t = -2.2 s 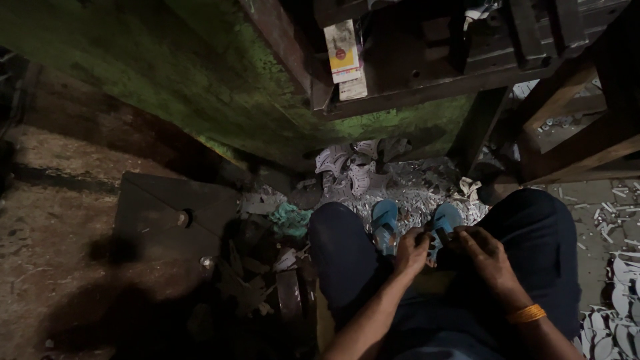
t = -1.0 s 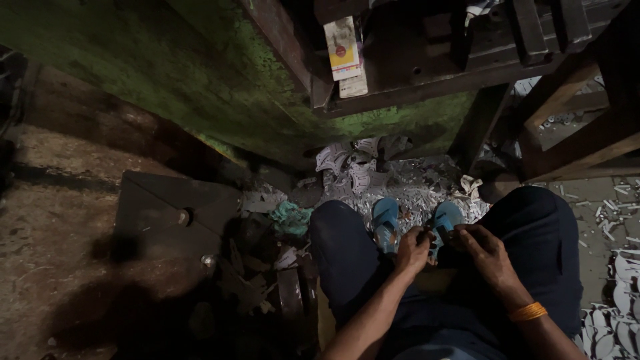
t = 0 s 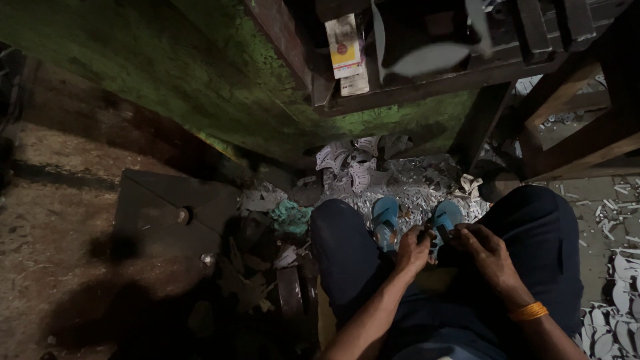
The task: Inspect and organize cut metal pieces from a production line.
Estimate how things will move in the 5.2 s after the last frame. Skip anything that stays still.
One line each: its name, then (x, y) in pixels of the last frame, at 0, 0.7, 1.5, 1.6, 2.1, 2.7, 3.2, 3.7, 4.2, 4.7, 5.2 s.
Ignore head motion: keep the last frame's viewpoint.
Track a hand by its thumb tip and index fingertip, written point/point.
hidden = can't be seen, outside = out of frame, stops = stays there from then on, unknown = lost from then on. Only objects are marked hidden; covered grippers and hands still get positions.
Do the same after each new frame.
punched metal strip with leaf-shaped rungs: (430, 45) (430, 45) (430, 45) (430, 45) (430, 45) (430, 45) (436, 65) (442, 102) (451, 145) stops
left hand: (432, 231)/(433, 232) (432, 232)/(434, 233) (432, 234)/(433, 231) (432, 235)/(434, 230) (425, 229)/(428, 235) (433, 235)/(431, 230) (434, 233)/(432, 228) (435, 235)/(431, 229) (428, 226)/(433, 231) (403, 195)/(408, 199) (392, 82)/(410, 77)
right hand: (464, 233)/(457, 228) (464, 232)/(456, 229) (464, 232)/(456, 228) (465, 233)/(457, 228) (461, 242)/(452, 233) (466, 182)/(446, 173) (460, 145)/(444, 131) (469, 201)/(450, 183) (477, 257)/(462, 234) stops

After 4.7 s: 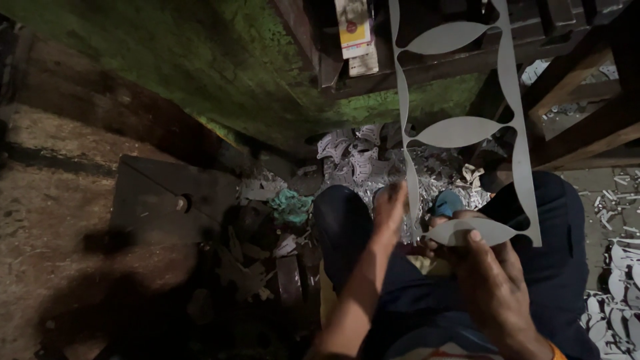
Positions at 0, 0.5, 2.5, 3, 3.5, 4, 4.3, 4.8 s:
punched metal strip with leaf-shaped rungs: (459, 128) (460, 130) (468, 125) (464, 128) (466, 125) (462, 126) (463, 122) (471, 103)
left hand: (403, 183)/(408, 187) (399, 64)/(416, 60) (409, 131)/(433, 128) (406, 133)/(435, 139) (404, 132)/(433, 132) (405, 132)/(432, 137) (403, 128)/(430, 125) (402, 111)/(434, 101)
right hand: (476, 235)/(459, 218) (476, 237)/(461, 219) (490, 337)/(471, 317) (490, 336)/(464, 315) unknown

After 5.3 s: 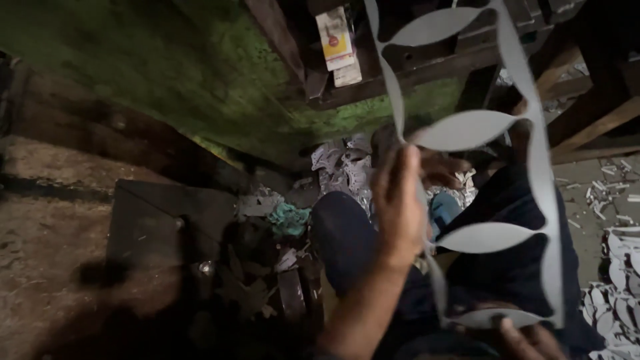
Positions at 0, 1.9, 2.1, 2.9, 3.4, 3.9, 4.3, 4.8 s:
punched metal strip with leaf-shaped rungs: (466, 132) outside outside outside hidden hidden hidden hidden
right hand: (513, 323)/(510, 310) (623, 313)/(600, 298) outside (616, 335)/(583, 326) (582, 238)/(563, 232) (480, 192)/(468, 194) (435, 208)/(426, 206) (428, 213)/(422, 211)

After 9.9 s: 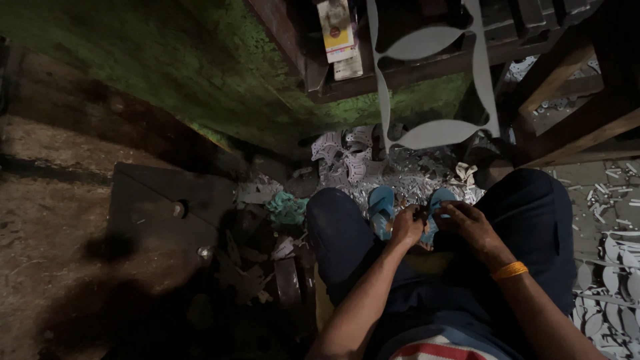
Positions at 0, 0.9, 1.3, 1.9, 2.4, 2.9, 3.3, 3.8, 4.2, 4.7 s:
punched metal strip with leaf-shaped rungs: (430, 55) (430, 55) (430, 55) (443, 64) (446, 136) (445, 136) (448, 135) (444, 132) (447, 132) (456, 127)
left hand: (425, 212)/(424, 216) (423, 215)/(422, 214) (429, 212)/(431, 207) (430, 213)/(427, 208) (435, 214)/(431, 212) (435, 212)/(429, 208) (434, 211)/(429, 208) (421, 196)/(420, 197) (374, 88)/(405, 94) (384, 38)/(401, 33)
right hand: (449, 207)/(441, 205) (450, 207)/(442, 205) (434, 198)/(422, 177) (474, 112)/(454, 99) (468, 254)/(457, 232) (472, 246)/(461, 226) (469, 245)/(460, 225) (467, 239)/(456, 218) (470, 236)/(456, 219) (460, 258)/(457, 232)

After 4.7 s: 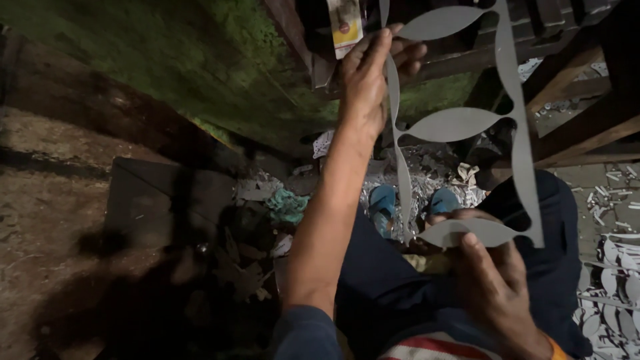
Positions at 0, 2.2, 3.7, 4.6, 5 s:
punched metal strip with leaf-shaped rungs: (455, 122) (455, 118) (524, 149) outside outside
left hand: (385, 33)/(401, 29) (394, 116)/(410, 112) (499, 150)/(534, 136) outside (584, 228)/(585, 219)
right hand: (456, 253)/(454, 228) (495, 333)/(481, 309) (585, 343)/(570, 334) outside (567, 333)/(548, 329)

